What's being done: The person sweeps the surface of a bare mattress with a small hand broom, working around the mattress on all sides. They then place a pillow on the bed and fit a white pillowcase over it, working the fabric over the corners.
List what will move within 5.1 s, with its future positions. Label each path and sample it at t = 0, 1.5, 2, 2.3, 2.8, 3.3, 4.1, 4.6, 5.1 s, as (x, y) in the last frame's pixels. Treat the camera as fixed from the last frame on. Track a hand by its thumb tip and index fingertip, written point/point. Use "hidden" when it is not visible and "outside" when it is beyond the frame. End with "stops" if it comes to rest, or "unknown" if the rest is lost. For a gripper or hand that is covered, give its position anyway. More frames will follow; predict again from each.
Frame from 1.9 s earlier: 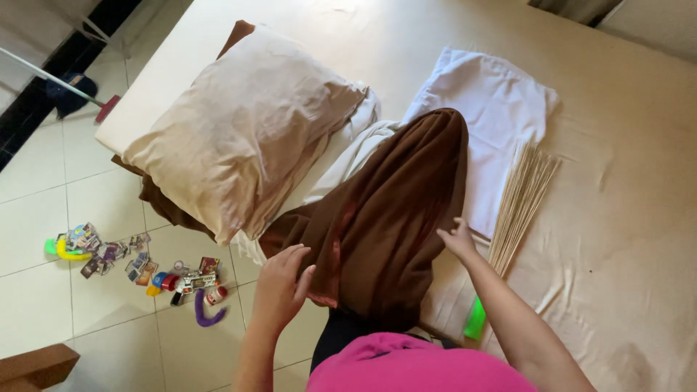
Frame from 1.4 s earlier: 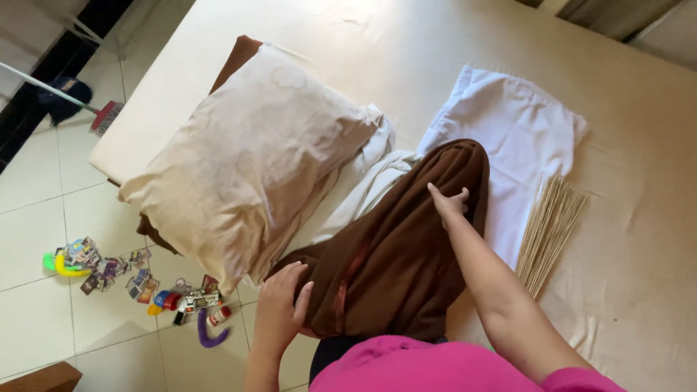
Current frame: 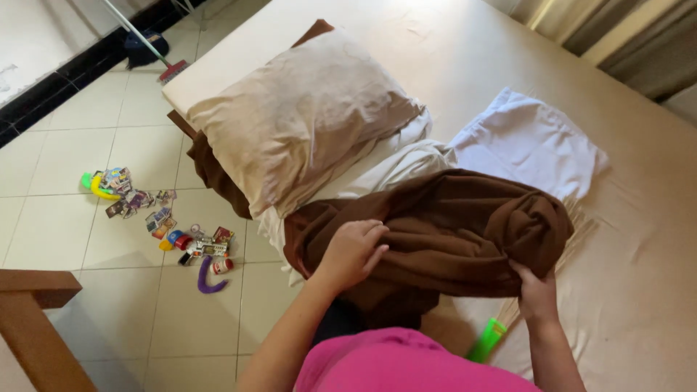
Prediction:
brown blanket: (436, 237) outside outside stops
white pillowcase: (523, 150) (523, 150) (523, 150) (523, 150) (523, 150) (556, 152) outside outside outside
left hand: (385, 245)/(385, 227) (428, 307)/(435, 289) (429, 256)/(434, 240) (430, 216)/(434, 200) (434, 180)/(436, 166) (463, 197)/(466, 185) (522, 296)/(526, 293) (554, 375)/(579, 365) (543, 325)/(542, 335)
right hand: (514, 258)/(527, 236) outside (499, 283)/(513, 278) (496, 263)/(496, 264) (493, 245)/(489, 245) (523, 241)/(522, 246) outside outside outside

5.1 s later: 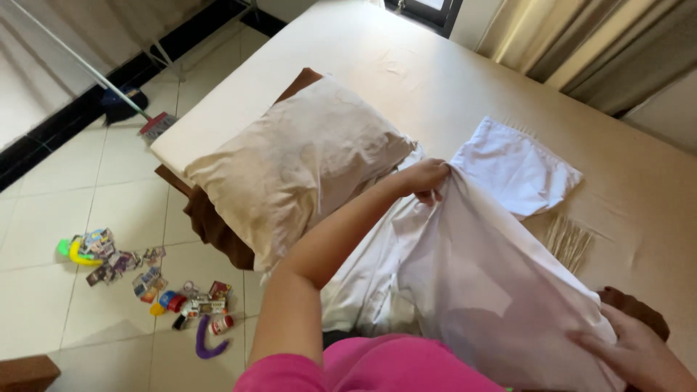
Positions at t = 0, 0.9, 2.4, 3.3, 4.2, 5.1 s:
white pillowcase: (501, 283) (184, 167) (85, 90) (85, 90) (85, 90) (81, 98)
stick hand broom with green handle: (564, 248) (564, 248) (381, 53) (285, 30) (266, 108) outside
left hand: (444, 164)/(448, 171) (111, 240)/(96, 221) (242, 123)/(231, 111) (174, 147)/(135, 150) (152, 161)/(132, 165) (159, 169)/(144, 177)
right hand: (570, 320)/(583, 303) (273, 258)/(255, 246) (381, 115)/(393, 111) (325, 82)/(334, 78) (322, 103)/(326, 88) (322, 55)/(333, 54)

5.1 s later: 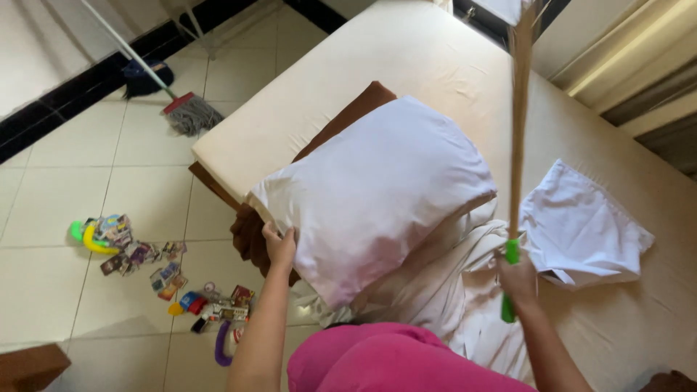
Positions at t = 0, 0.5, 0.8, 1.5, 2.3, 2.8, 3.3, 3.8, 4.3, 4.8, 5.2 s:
white pillowcase: (376, 191) (364, 190) (358, 209) (356, 232) (323, 273) (361, 279) hidden hidden (370, 258) (447, 131) (359, 119)
stick hand broom with green handle: (516, 163) (492, 131) (430, 184) (328, 251) (327, 254) (363, 238) (475, 207) (444, 221) (496, 254) stops
left hand: (292, 225)/(273, 220) (301, 236)/(307, 233) (302, 241)/(304, 236) (306, 269)/(314, 270) (266, 303)/(274, 304) (274, 284)/(283, 289) (234, 287)/(251, 294) (194, 327)/(216, 314) (204, 249)/(223, 235) outside (258, 106)/(252, 103)
right hand: (491, 254)/(498, 260) (477, 214)/(489, 208) (457, 226)/(472, 218) (415, 286)/(418, 271) (415, 277)/(425, 270) (422, 281)/(429, 274) (449, 251)/(455, 264) (399, 258)/(429, 232) (409, 240)/(412, 231) (629, 228)/(623, 228) (391, 254)/(392, 240)

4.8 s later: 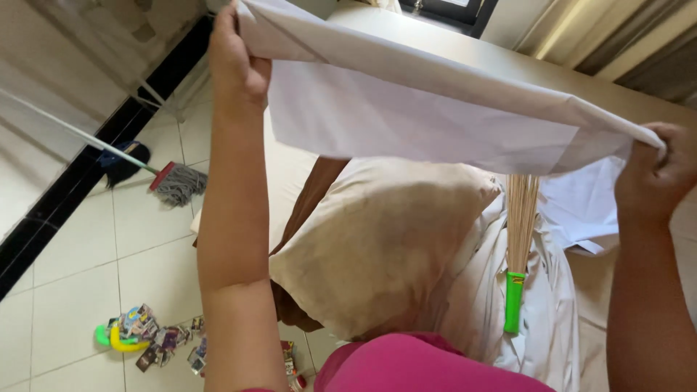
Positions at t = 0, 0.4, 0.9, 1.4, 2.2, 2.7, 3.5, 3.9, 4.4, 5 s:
white pillowcase: (430, 103) (333, 142) (335, 138) (353, 149) (414, 188) (407, 190) (436, 204) (401, 241) (390, 98) (349, 189)
stained beige pillow: (381, 240) (381, 240) (381, 240) (381, 240) (381, 240) (381, 240) (495, 274) (431, 236) stops
left hand: (229, 6)/(246, 0) (239, 128)/(232, 126) (330, 213)/(315, 191) (327, 204)/(324, 196) (331, 175)/(333, 171) (326, 236)/(319, 225) (443, 299)/(448, 290) (350, 266)/(361, 265) (256, 80)/(247, 50) (289, 257)/(291, 242)
right hand: (642, 149)/(636, 150) (408, 239)/(406, 225) (399, 176)/(398, 166) (390, 201)/(390, 185) (503, 198)/(510, 190) (477, 265)/(479, 264) (531, 172)/(521, 171) (486, 275)/(479, 265) (547, 94)/(541, 79) (446, 208)/(445, 199)

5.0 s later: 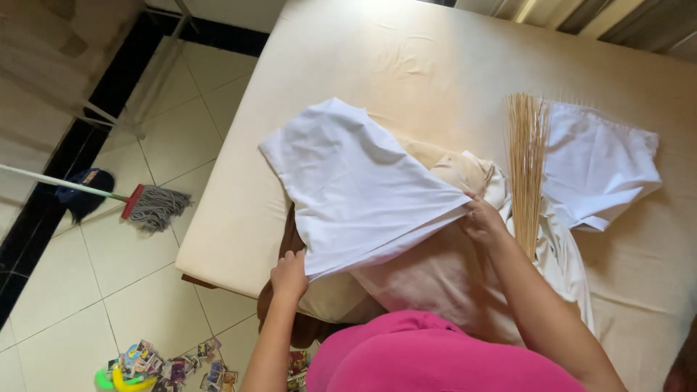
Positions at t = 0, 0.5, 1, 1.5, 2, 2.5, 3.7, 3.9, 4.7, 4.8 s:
white pillowcase: (354, 191) (321, 194) (325, 200) (331, 187) (329, 160) (328, 161) (332, 184) (340, 181) (355, 190) (360, 191)
stained beige pillow: (452, 267) (452, 267) (452, 267) (453, 263) (534, 262) (502, 226) (433, 285) (438, 282) (471, 288) (470, 283)
left hand: (300, 269)/(301, 254) (415, 212)/(409, 193) (402, 225)/(397, 216) (388, 185)/(384, 178) (394, 151)/(387, 148) (405, 143)/(394, 151) (375, 212)/(379, 205) (381, 223)/(379, 216) (465, 254)/(458, 249) (460, 239)/(455, 227)
right hand: (460, 198)/(458, 189) (417, 205)/(418, 201) (419, 218)/(422, 201) (466, 231)/(466, 230) (627, 263)/(627, 231) (551, 213)/(559, 196) (367, 249)/(370, 208) (412, 261)/(423, 209) (429, 236)/(431, 236) (434, 240)/(433, 238)

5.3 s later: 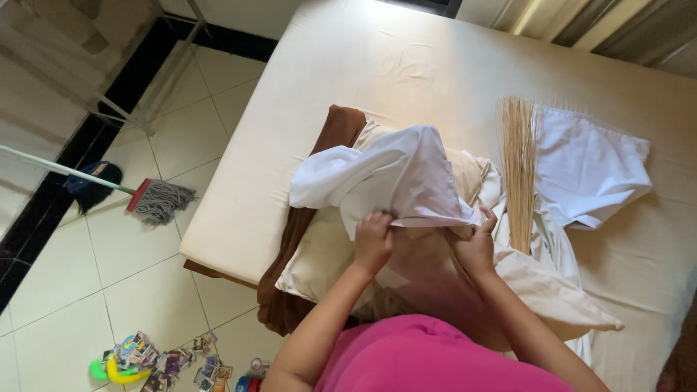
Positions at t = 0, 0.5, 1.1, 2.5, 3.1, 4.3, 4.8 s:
white pillowcase: (387, 180) (420, 168) (367, 163) (336, 175) (347, 197) (331, 219) (314, 218)
stained beige pillow: (463, 272) (489, 267) (443, 218) (430, 247) (413, 279) (402, 298) (395, 272)
left hand: (394, 234)/(397, 223) (464, 228)/(466, 226) (364, 223)/(352, 206) (370, 194)/(368, 189) (381, 233)/(380, 234) (393, 263)/(386, 261) (374, 224)/(376, 216)
right hand: (445, 227)/(476, 210) (510, 187)/(498, 184) (416, 257)/(436, 227) (441, 235)/(461, 210) (389, 262)/(403, 217) (393, 274)/(388, 260) (369, 281)/(370, 255)

